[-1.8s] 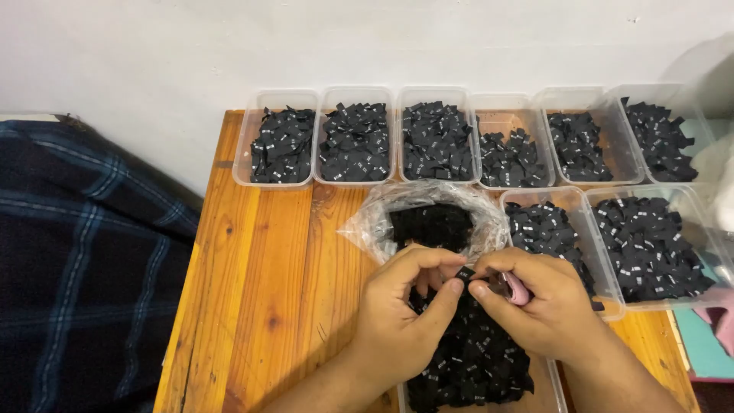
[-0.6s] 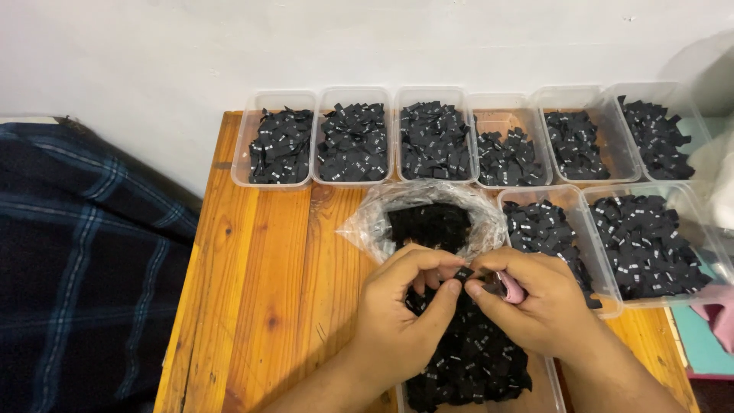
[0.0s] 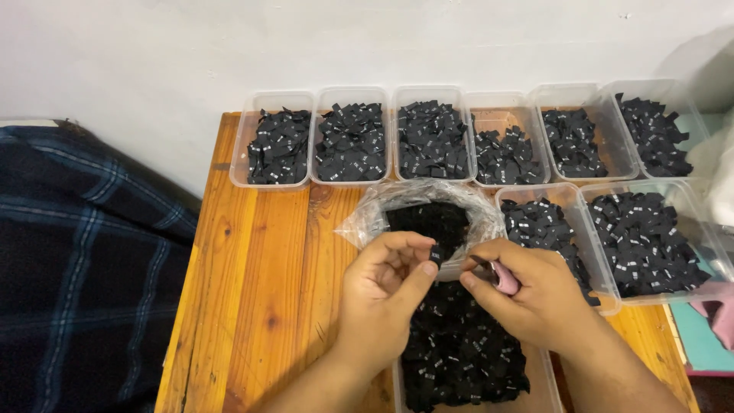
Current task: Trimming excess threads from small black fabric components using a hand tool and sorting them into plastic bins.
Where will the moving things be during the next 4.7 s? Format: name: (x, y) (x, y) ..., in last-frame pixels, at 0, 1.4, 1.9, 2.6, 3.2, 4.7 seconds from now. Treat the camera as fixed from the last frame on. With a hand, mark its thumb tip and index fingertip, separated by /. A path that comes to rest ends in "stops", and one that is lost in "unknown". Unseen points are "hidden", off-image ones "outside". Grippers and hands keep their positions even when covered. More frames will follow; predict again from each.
pink-handled thread snips: (501, 276) (510, 275) (510, 270) (516, 267) (510, 265) (515, 280)
small black fabric label: (436, 255) (459, 270) hidden hidden hidden hidden
left hand: (432, 264)/(431, 244) (449, 276)/(449, 255) (338, 175)/(345, 169) (418, 249)/(425, 248) (470, 356)/(466, 352) (466, 298)/(472, 301)
right hand: (466, 278)/(468, 266) (471, 273)/(470, 263) (477, 270)/(474, 246) (482, 260)/(478, 244) (478, 258)/(476, 246) (479, 281)/(478, 269)

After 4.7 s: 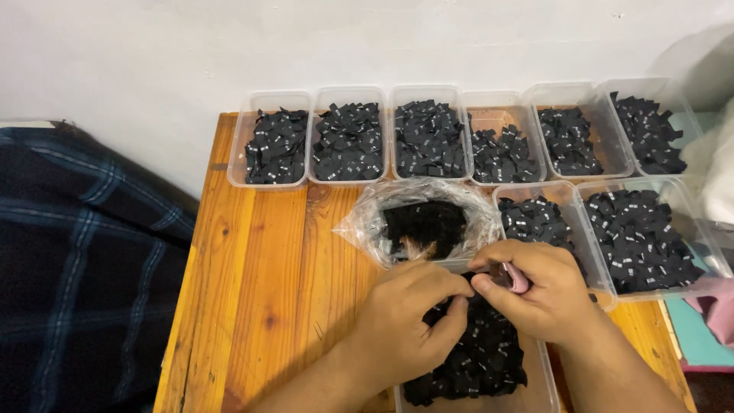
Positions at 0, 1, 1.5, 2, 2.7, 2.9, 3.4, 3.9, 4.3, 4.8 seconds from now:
pink-handled thread snips: (513, 276) (510, 290) (508, 289) (507, 288) (504, 288) stops
left hand: (464, 295)/(470, 298) (459, 286)/(462, 288) (459, 286)/(464, 287) stops
right hand: (477, 278)/(475, 266) (468, 298)/(475, 290) (467, 294)/(474, 289) (464, 292)/(475, 290) (460, 291)/(469, 285) stops

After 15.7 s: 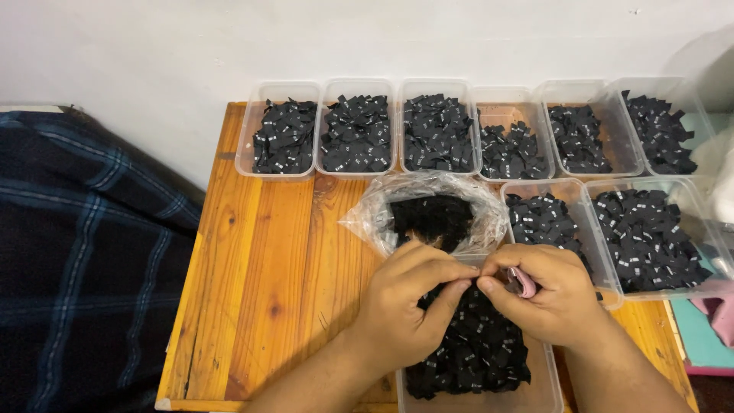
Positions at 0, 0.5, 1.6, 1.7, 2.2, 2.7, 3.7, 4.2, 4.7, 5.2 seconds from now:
left hand: (466, 280)/(475, 274) (468, 282)/(475, 274) (469, 281)/(475, 274) (467, 278)/(474, 273) (469, 287)/(473, 285) (468, 296)/(472, 298) (466, 284)/(469, 283) stops
right hand: (481, 278)/(488, 278) (477, 282)/(483, 275) (481, 277)/(486, 277) (484, 276)/(488, 275) (473, 287)/(473, 275) (476, 287)/(473, 272) (476, 287)/(479, 279) (476, 287)/(481, 279) (476, 290)/(482, 283) (477, 297)/(481, 295)

